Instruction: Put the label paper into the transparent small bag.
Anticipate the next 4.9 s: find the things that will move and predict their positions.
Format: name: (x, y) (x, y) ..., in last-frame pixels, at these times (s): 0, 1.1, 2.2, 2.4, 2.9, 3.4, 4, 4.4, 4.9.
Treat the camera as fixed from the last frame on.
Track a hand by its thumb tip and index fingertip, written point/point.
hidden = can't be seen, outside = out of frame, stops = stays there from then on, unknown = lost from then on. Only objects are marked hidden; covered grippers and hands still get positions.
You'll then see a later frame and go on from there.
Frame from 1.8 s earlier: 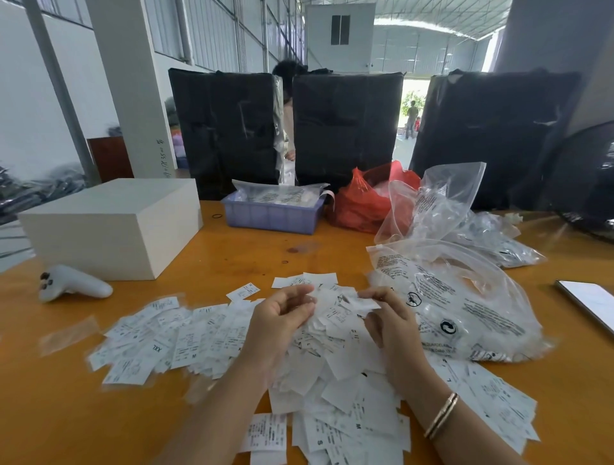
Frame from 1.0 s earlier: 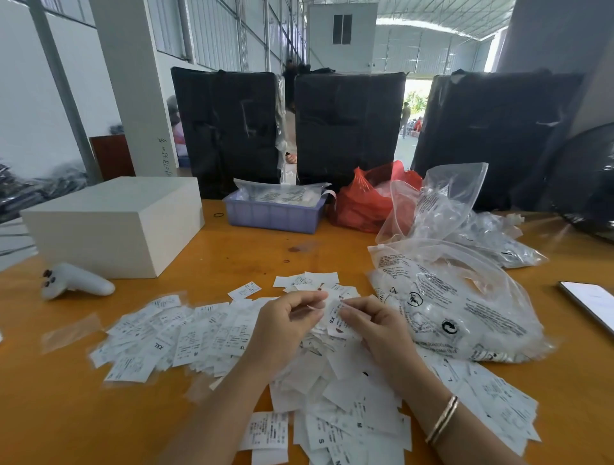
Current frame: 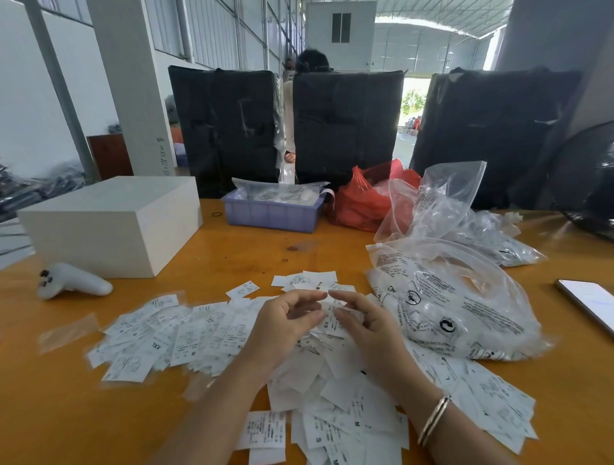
white printed label: (331, 306) (331, 312) (243, 311) hidden hidden hidden hidden hidden hidden
small transparent bag: (323, 307) (327, 311) (243, 311) hidden hidden hidden hidden hidden hidden
small transparent bag: hidden hidden hidden hidden (331, 313) (291, 296) (319, 299) (323, 308) (321, 305)
left hand: (326, 310)/(328, 291) (323, 303)/(321, 293) (230, 294)/(239, 289) (229, 305)/(229, 287) (330, 312)/(331, 302) (284, 287)/(294, 283) (317, 302)/(316, 287) (321, 312)/(323, 299) (321, 309)/(321, 296)
right hand: (333, 309)/(326, 292) (339, 307)/(346, 302) (360, 321)/(354, 281) (352, 312)/(355, 284) (342, 311)/(343, 292) (339, 317)/(329, 302) (362, 301)/(349, 291) (357, 297)/(360, 277) (345, 300)/(360, 272)

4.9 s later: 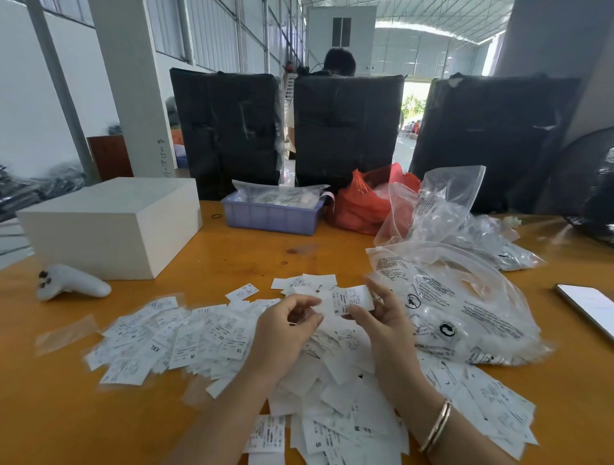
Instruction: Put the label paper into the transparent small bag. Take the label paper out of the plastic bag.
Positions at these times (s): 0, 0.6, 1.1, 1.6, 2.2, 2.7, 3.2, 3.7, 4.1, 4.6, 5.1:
small transparent bag: (321, 309) (324, 309) (325, 312) (327, 308) (325, 313) (322, 322) (232, 322) hidden hidden hidden hidden
white printed label: (352, 299) (344, 307) (338, 310) (336, 305) (332, 309) (322, 321) (231, 324) hidden hidden hidden hidden
small transparent bag: hidden hidden hidden hidden hidden hidden hidden hidden hidden (346, 279) (325, 301)
left hand: (321, 312)/(322, 300) (320, 308)/(326, 303) (323, 308)/(325, 304) (326, 306)/(325, 307) (325, 312)/(323, 302) (324, 305)/(321, 304) (224, 292)/(230, 296) (277, 304)/(280, 301) (290, 312)/(296, 313) (310, 293)/(323, 301) (304, 295)/(306, 299)
right hand: (345, 304)/(361, 275) (335, 314)/(339, 287) (343, 314)/(345, 285) (338, 318)/(339, 284) (341, 311)/(338, 297) (334, 318)/(329, 312) (440, 256)/(425, 248) (424, 293)/(432, 308) (436, 278)/(437, 300) (354, 285)/(346, 290) (362, 296)/(351, 299)

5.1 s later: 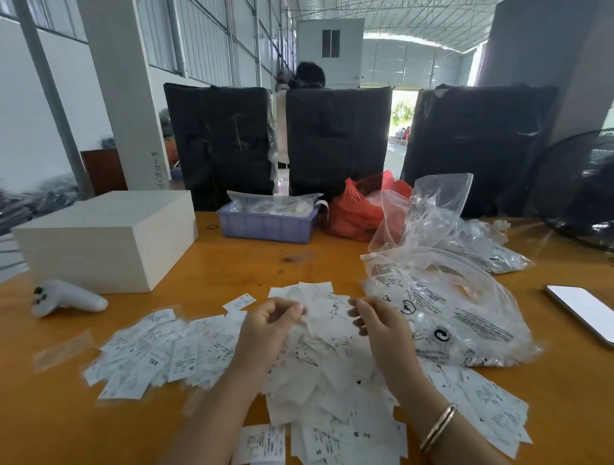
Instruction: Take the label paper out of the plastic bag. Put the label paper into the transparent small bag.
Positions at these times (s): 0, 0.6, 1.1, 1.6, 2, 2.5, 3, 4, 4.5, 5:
small transparent bag: (321, 309) (280, 296) (284, 300) (295, 304) (300, 306) (310, 311) (323, 317) hidden hidden hidden
white printed label: hidden (339, 333) (334, 330) (331, 324) (324, 319) (321, 315) (327, 316) hidden hidden hidden
left hand: (300, 303)/(303, 307) (282, 299)/(279, 286) (292, 296)/(292, 291) (303, 302)/(298, 292) (308, 306)/(304, 293) (323, 316)/(318, 300) (328, 325)/(319, 305) (260, 322)/(238, 289) (275, 310)/(264, 286) (315, 302)/(325, 299)
right hand: (357, 302)/(347, 306) (338, 339)/(334, 331) (332, 335)/(320, 321) (334, 333)/(323, 311) (335, 332)/(325, 313) (345, 329)/(331, 308) (351, 347)/(347, 282) (431, 270)/(421, 261) (420, 287)/(424, 304) (346, 295)/(336, 300)

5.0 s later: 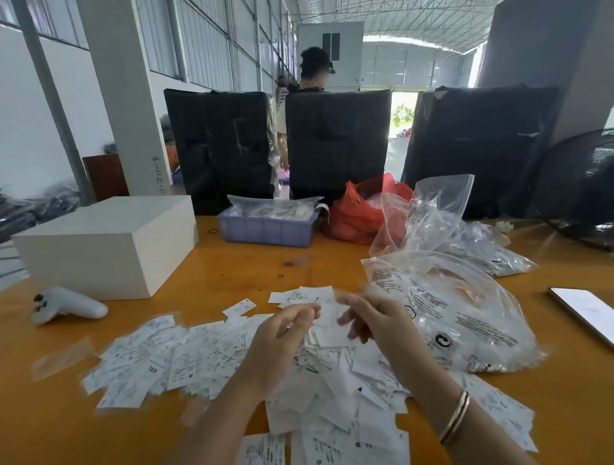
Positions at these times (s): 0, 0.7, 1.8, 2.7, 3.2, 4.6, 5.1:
small transparent bag: (329, 306) (307, 319) (298, 318) (310, 320) (319, 337) hidden hidden
white printed label: hidden hidden (326, 350) (329, 359) (323, 335) hidden hidden
left hand: (314, 309)/(325, 305) (294, 311)/(294, 309) (302, 303)/(298, 307) (323, 324)/(314, 304) (326, 326)/(319, 311) (254, 319)/(243, 295) (311, 337)/(326, 330)
right hand: (345, 301)/(335, 306) (327, 335)/(327, 338) (318, 329)/(326, 351) (317, 333)/(329, 356) (328, 329)/(333, 337) (415, 303)/(416, 312) (429, 292)/(415, 272)

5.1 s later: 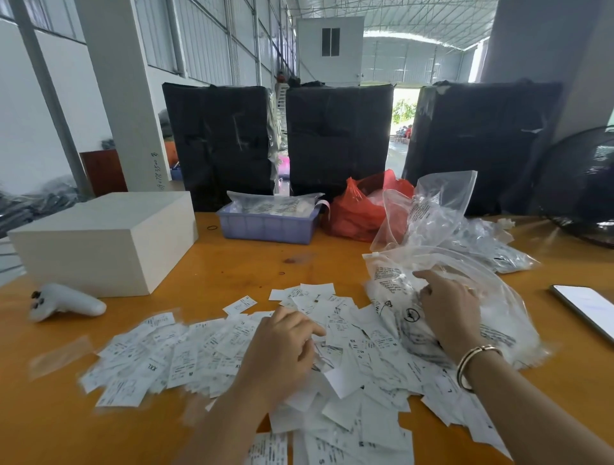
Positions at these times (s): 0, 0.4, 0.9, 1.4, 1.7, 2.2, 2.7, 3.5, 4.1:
small transparent bag: hidden (352, 306) (330, 323) (307, 316) (318, 325) (301, 326) (308, 317) (305, 315) (321, 321)
white printed label: hidden hidden hidden hidden hidden hidden (366, 316) (362, 328) (358, 328)
left hand: (313, 334)/(328, 328) (328, 322)/(338, 321) (324, 329)/(320, 330) (307, 325)/(304, 310) (308, 316)/(304, 318) (295, 319)/(291, 317) (302, 311)/(306, 305) (278, 304)/(295, 296) (313, 304)/(320, 321)
right hand: (431, 289)/(418, 270) (369, 296)/(364, 280) (351, 317)/(347, 298) (346, 340)/(352, 335) (349, 325)/(354, 330) (348, 326)/(342, 309) (352, 317)/(352, 298) (348, 317)/(344, 336) (352, 321)/(346, 314)

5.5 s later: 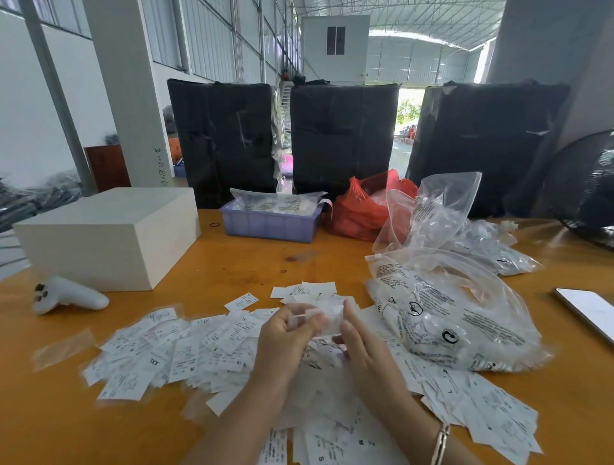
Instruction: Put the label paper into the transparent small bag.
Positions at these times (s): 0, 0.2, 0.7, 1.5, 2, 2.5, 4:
small transparent bag: (320, 320) (311, 321) (260, 316) hidden hidden hidden hidden
white printed label: (329, 320) (309, 320) (260, 318) hidden hidden hidden hidden
white printed label: hidden hidden hidden hidden (365, 322) (338, 316) (349, 319)
left hand: (326, 311)/(318, 308) (330, 313)/(323, 311) (247, 299)/(246, 298) (289, 299)/(316, 315) (321, 328)/(323, 302) (325, 319)/(320, 304) (322, 317)/(323, 309)
right hand: (338, 321)/(342, 292) (326, 326)/(317, 307) (361, 321)/(351, 307) (333, 362)/(336, 356) (374, 318)/(374, 309) (337, 331)/(331, 336) (362, 316)/(367, 320)

